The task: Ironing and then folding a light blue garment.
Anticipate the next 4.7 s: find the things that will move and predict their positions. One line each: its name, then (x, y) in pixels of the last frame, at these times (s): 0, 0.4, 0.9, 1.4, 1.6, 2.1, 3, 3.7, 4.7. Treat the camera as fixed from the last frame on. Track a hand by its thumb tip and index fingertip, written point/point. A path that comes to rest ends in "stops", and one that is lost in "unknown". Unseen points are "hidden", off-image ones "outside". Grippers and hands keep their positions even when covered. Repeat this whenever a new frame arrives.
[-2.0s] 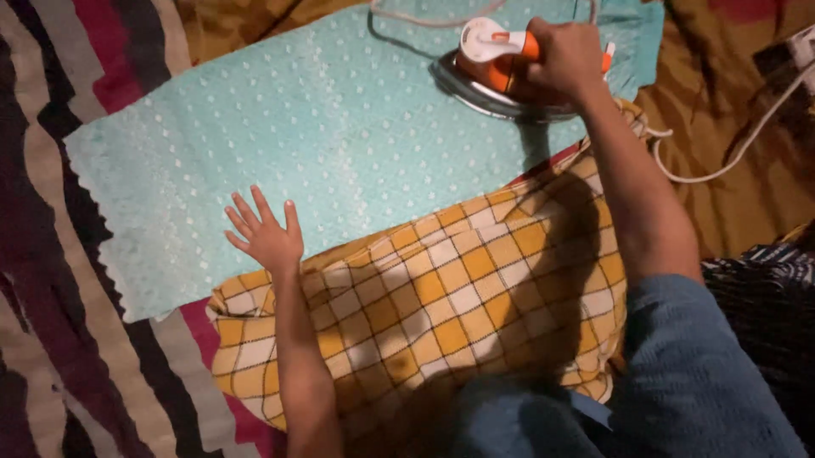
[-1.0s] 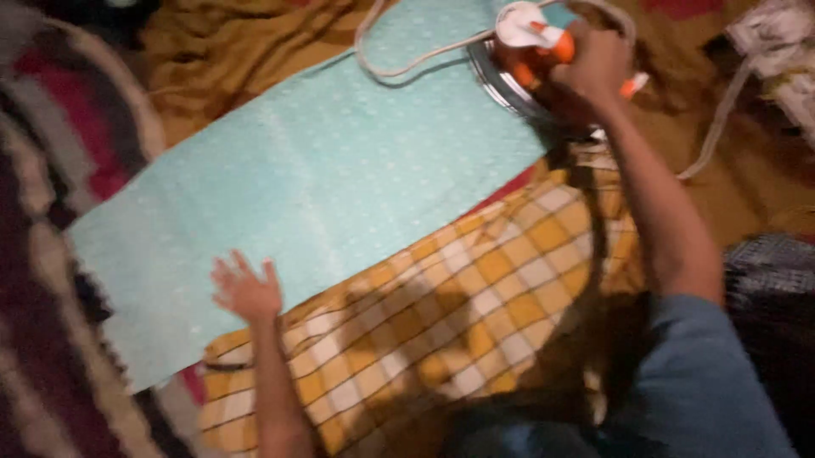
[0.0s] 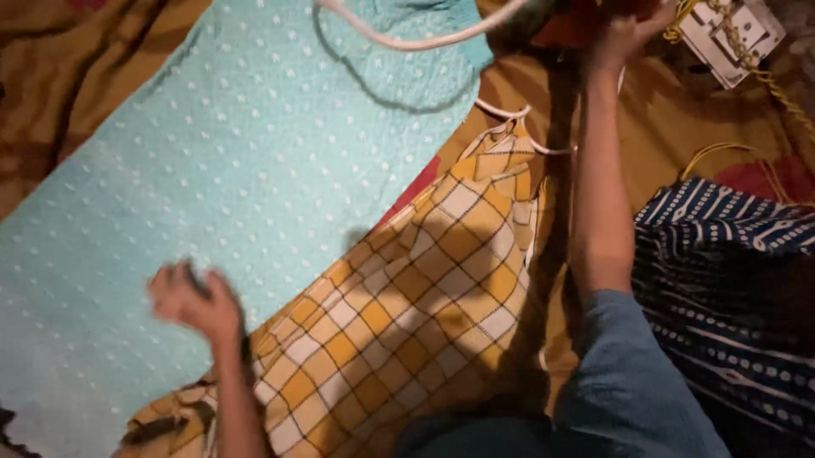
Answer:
orange and white iron: (573, 18) (597, 31) (584, 1) stops
light blue embroidered garment: (223, 184) (223, 184) (243, 182) (235, 189) (243, 193) (247, 186) (233, 181) (234, 188) (248, 177)
left hand: (213, 266)/(186, 258) (341, 141)/(304, 118) (297, 165)/(249, 149) (222, 274)/(194, 250) (194, 298)/(191, 287) (201, 309)/(177, 300) (149, 326)/(140, 326) (174, 350)/(165, 334) (177, 316)/(146, 287)
right hand: (631, 8)/outside (579, 34)/(572, 26) (511, 80)/(524, 69) (381, 53)/(358, 31) (428, 47)/(421, 42) (471, 17)/(468, 18) (536, 10)/(542, 9) (524, 8)/outside (524, 45)/(530, 22)

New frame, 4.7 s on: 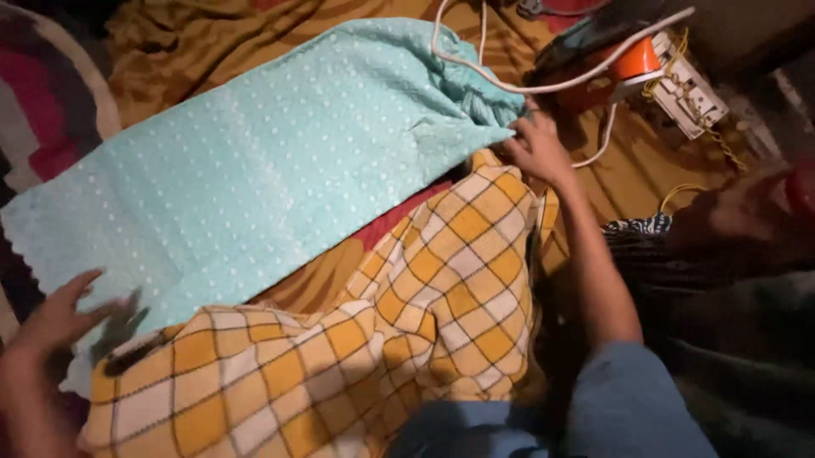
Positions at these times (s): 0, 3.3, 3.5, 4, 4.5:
light blue embroidered garment: (267, 184) (267, 161) (252, 187) (258, 176) (246, 178)
right hand: (506, 142)/(513, 128) (473, 107)/(485, 102) (493, 113)/(504, 107) (521, 107)/(523, 86) (528, 91)/(535, 83)

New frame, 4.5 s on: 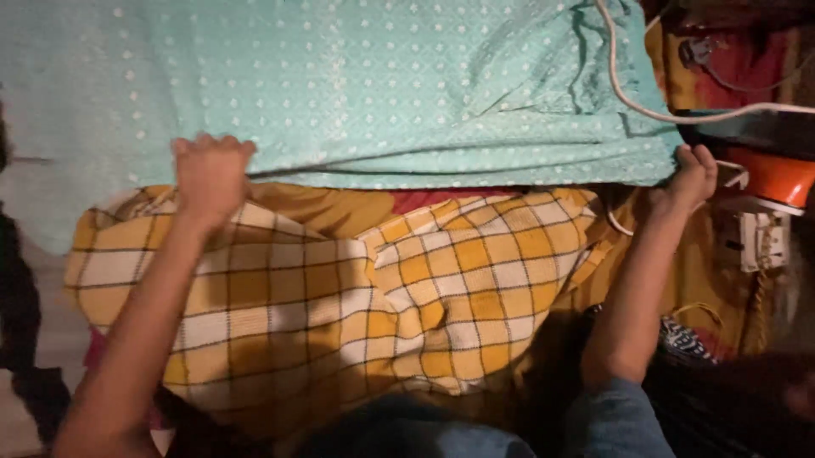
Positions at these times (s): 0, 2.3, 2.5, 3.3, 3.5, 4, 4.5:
light blue embroidered garment: (331, 89) (319, 103) (330, 100) (338, 105) (326, 122) (297, 98) (310, 97)
right hand: (680, 150)/(694, 145) outside (814, 100)/outside (685, 194)/(710, 143) (706, 188)/(717, 171) (677, 106)/(732, 66) (665, 89)/(657, 61)

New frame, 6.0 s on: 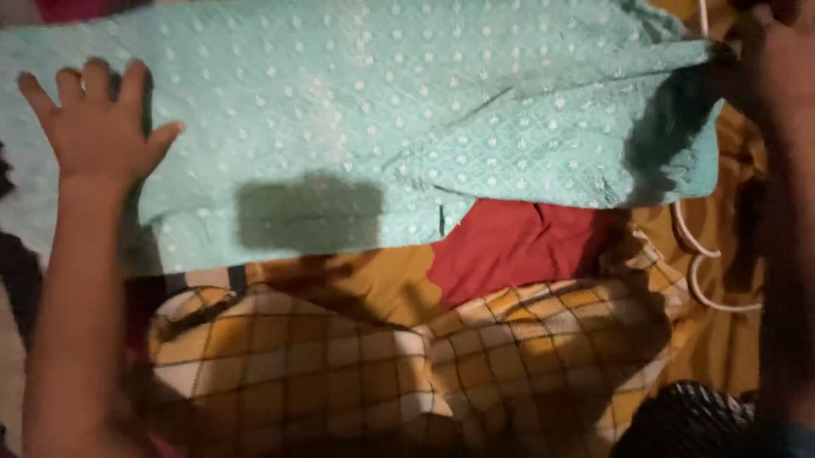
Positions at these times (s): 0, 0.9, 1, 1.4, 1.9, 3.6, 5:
light blue embroidered garment: (337, 127) (337, 110) (332, 106) (350, 98) (344, 115) (322, 112) hidden
left hand: (180, 121)/(119, 77) outside outside (161, 149)/(122, 103) (106, 177)/(75, 128) (143, 125)/(70, 87) unknown
right hand: (735, 70)/(757, 27) outside outside (403, 161)/(396, 127) (413, 166)/(396, 135) (427, 50)/(422, 17) unknown

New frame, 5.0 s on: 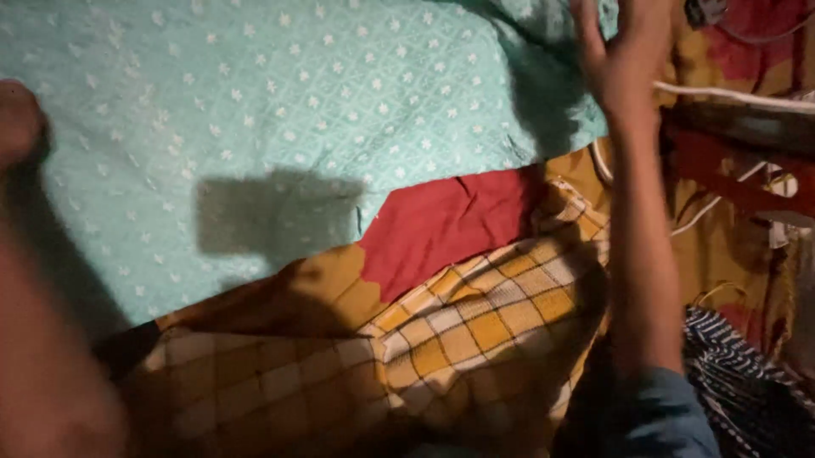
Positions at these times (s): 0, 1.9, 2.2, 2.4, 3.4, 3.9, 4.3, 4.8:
light blue embroidered garment: hidden (257, 103) (252, 118) (247, 111) (283, 91) (142, 54) (72, 103) (89, 116)

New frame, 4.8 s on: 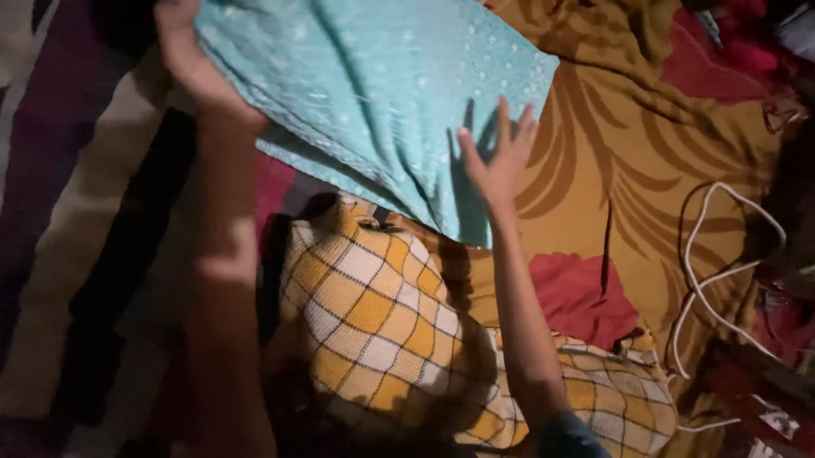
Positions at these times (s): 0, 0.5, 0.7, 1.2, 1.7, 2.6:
light blue embroidered garment: (388, 95) (359, 91) (353, 90) (351, 84) (375, 77) (369, 69)
left hand: (251, 54)/outside (172, 21)/(175, 11) (184, 29)/(149, 16) (191, 54)/(145, 31) (398, 121)/(390, 72) (436, 83)/(431, 31)
right hand: (465, 134)/(507, 99) (429, 146)/(455, 114) (429, 142)/(453, 112) (429, 139)/(453, 109) (436, 138)/(460, 109) (438, 135)/(468, 111)

